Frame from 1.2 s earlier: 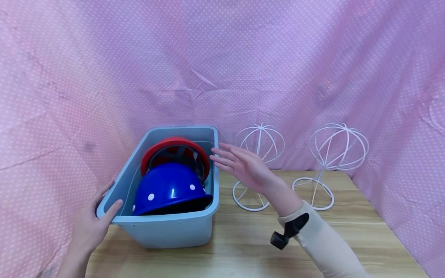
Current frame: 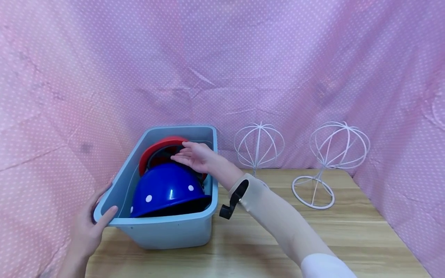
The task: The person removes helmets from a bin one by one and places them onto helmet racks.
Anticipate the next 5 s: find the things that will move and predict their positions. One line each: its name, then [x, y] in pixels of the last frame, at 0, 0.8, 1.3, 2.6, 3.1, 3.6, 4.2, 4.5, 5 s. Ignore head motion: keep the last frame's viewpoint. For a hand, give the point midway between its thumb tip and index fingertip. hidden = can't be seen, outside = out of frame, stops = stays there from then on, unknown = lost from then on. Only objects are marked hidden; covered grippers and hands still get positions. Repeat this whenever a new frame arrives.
red hard hat: [167, 153] [166, 152] [166, 151] [170, 150] [171, 138] [177, 129] [185, 119] [196, 113] [205, 101]
right hand: [179, 146] [174, 142] [175, 143] [179, 145] [180, 140] [199, 131] [213, 130] [223, 122] [237, 112]

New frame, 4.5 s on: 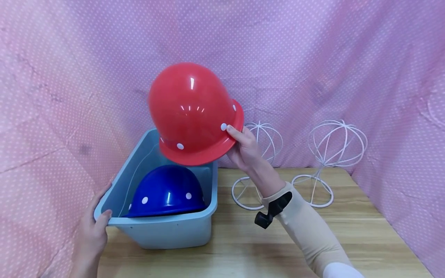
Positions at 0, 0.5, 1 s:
red hard hat: [195, 114] [204, 101] [223, 95]
right hand: [222, 122] [235, 112] [252, 107]

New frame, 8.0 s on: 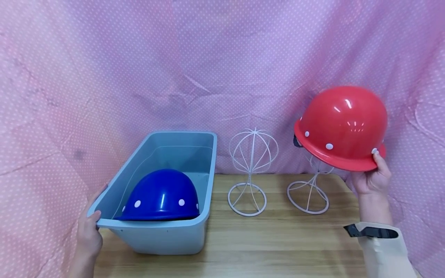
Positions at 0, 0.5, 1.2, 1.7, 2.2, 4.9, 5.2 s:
red hard hat: [343, 128] [342, 134] [339, 139] [337, 143] [335, 144] stops
right hand: [378, 144] [374, 149] [372, 153] [369, 156] [368, 158] [369, 176] [366, 185]

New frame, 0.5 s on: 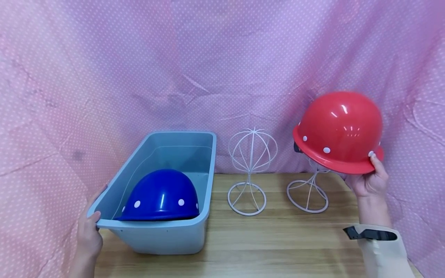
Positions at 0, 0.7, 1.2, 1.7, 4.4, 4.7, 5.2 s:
red hard hat: [341, 133] [338, 138] [336, 141] [334, 143] stops
right hand: [373, 147] [370, 151] [368, 155] [367, 157] [368, 175] [365, 183] [326, 191]

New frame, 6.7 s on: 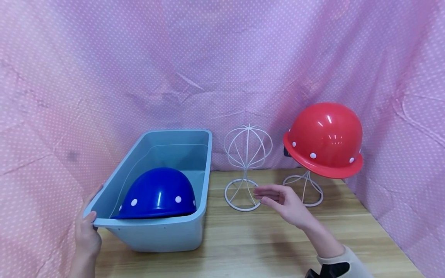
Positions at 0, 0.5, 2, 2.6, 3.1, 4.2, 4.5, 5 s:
right hand: [258, 197] [245, 196] [194, 189] [170, 201] [163, 202] [185, 164] [180, 170] [172, 172]

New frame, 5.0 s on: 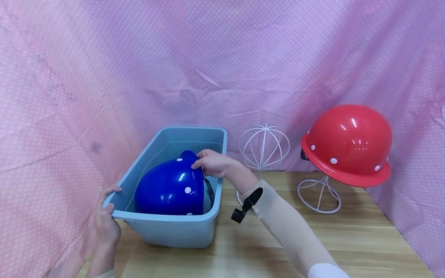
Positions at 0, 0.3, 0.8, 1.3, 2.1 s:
blue hard hat: [172, 186] [170, 173] [175, 146] [199, 118] [221, 111]
right hand: [186, 166] [193, 160] [205, 152] [218, 144] [237, 140]

